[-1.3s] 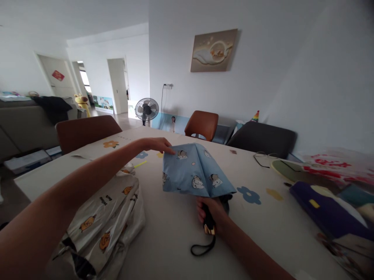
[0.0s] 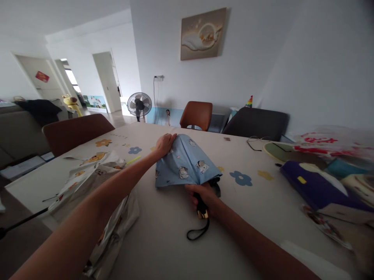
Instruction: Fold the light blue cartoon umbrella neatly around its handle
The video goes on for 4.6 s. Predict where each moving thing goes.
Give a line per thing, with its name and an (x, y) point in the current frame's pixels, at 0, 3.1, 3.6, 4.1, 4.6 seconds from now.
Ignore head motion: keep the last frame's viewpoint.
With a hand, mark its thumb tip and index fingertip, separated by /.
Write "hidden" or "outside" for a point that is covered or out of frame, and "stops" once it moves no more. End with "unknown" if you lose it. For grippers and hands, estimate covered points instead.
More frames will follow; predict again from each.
light blue cartoon umbrella: (191, 168) (191, 174) (193, 177) (196, 179) (191, 178)
left hand: (175, 134)/(172, 143) (215, 178)/(215, 166) (209, 172)/(205, 170) (192, 160)/(199, 150) (173, 147)/(185, 144)
right hand: (186, 185)/(193, 194) (178, 193)/(180, 198) (176, 197)/(180, 202) stops

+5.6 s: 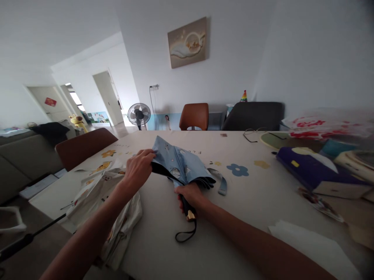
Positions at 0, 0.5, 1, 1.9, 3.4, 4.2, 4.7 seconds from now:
light blue cartoon umbrella: (182, 170) (181, 168) (180, 170) (182, 171) (192, 166) (190, 158) (190, 159)
left hand: (148, 161)/(157, 157) (143, 171)/(151, 157) (149, 177)/(155, 169) (157, 155)/(156, 152) (190, 156)/(187, 159) (184, 148)/(182, 148) (185, 151)/(187, 153)
right hand: (176, 191)/(178, 197) (176, 191)/(178, 195) (176, 191)/(178, 195) (177, 192)/(178, 196) (179, 189)/(180, 194) (174, 179)/(173, 176) (175, 180)/(172, 177)

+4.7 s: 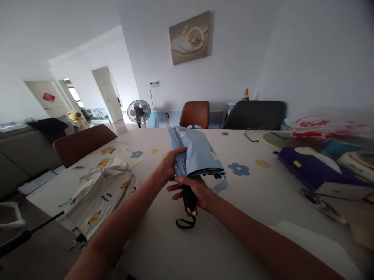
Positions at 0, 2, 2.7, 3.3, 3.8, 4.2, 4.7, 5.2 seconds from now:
light blue cartoon umbrella: (192, 157) (197, 169) (196, 168) (190, 168) stops
left hand: (186, 149)/(189, 151) (215, 164)/(219, 163) (163, 146)/(172, 142) (155, 170)/(160, 162) (157, 170)/(165, 167) (179, 148)/(180, 146) (184, 150)/(185, 150) (182, 149)/(180, 150)
right hand: (176, 179)/(173, 176) (186, 175)/(183, 180) (180, 182)/(181, 186) stops

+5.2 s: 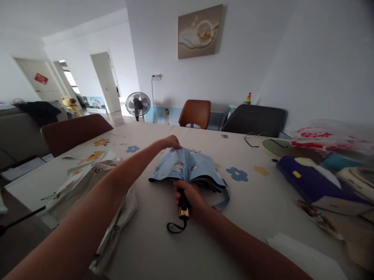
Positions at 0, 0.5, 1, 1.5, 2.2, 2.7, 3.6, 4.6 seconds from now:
light blue cartoon umbrella: (188, 170) (189, 169) (187, 169) (192, 168) (195, 162) (192, 158) (205, 151) (206, 149)
left hand: (181, 148)/(179, 149) (180, 147)/(175, 150) (170, 144)/(163, 151) (188, 161)/(188, 154) (191, 148)/(190, 151) (183, 139)/(184, 142) (173, 150)/(176, 149) (171, 152)/(171, 149)
right hand: (175, 183)/(177, 189) (177, 184)/(178, 188) (176, 183)/(177, 188) (175, 186)/(177, 192) (172, 181)/(178, 192) (178, 181)/(185, 186) (190, 171)/(194, 178) (191, 169)/(196, 176)

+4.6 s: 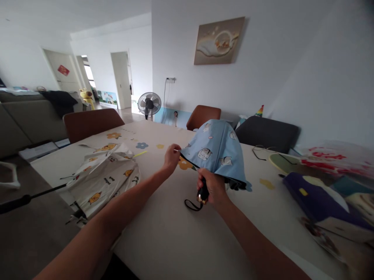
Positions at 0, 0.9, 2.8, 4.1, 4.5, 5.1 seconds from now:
light blue cartoon umbrella: (215, 154) (205, 157) (196, 171) (197, 169) (199, 167) (200, 170)
right hand: (198, 171)/(203, 177) (193, 174)/(198, 181) (183, 187)/(186, 191) unknown

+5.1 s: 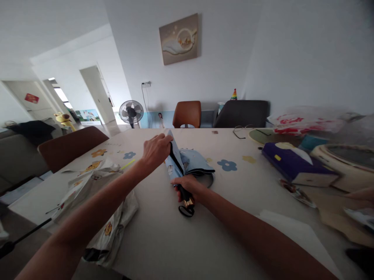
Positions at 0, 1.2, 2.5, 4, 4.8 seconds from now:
light blue cartoon umbrella: (183, 164) (180, 165) (176, 165) (179, 165) (176, 161)
left hand: (167, 141)/(172, 140) (155, 173)/(160, 171) (175, 181)/(179, 179) (171, 178)/(171, 178) (153, 143)/(151, 144)
right hand: (172, 182)/(175, 185) (172, 184)/(175, 186) (177, 166)/(175, 180) (172, 175)/(177, 183) (171, 177)/(175, 188)

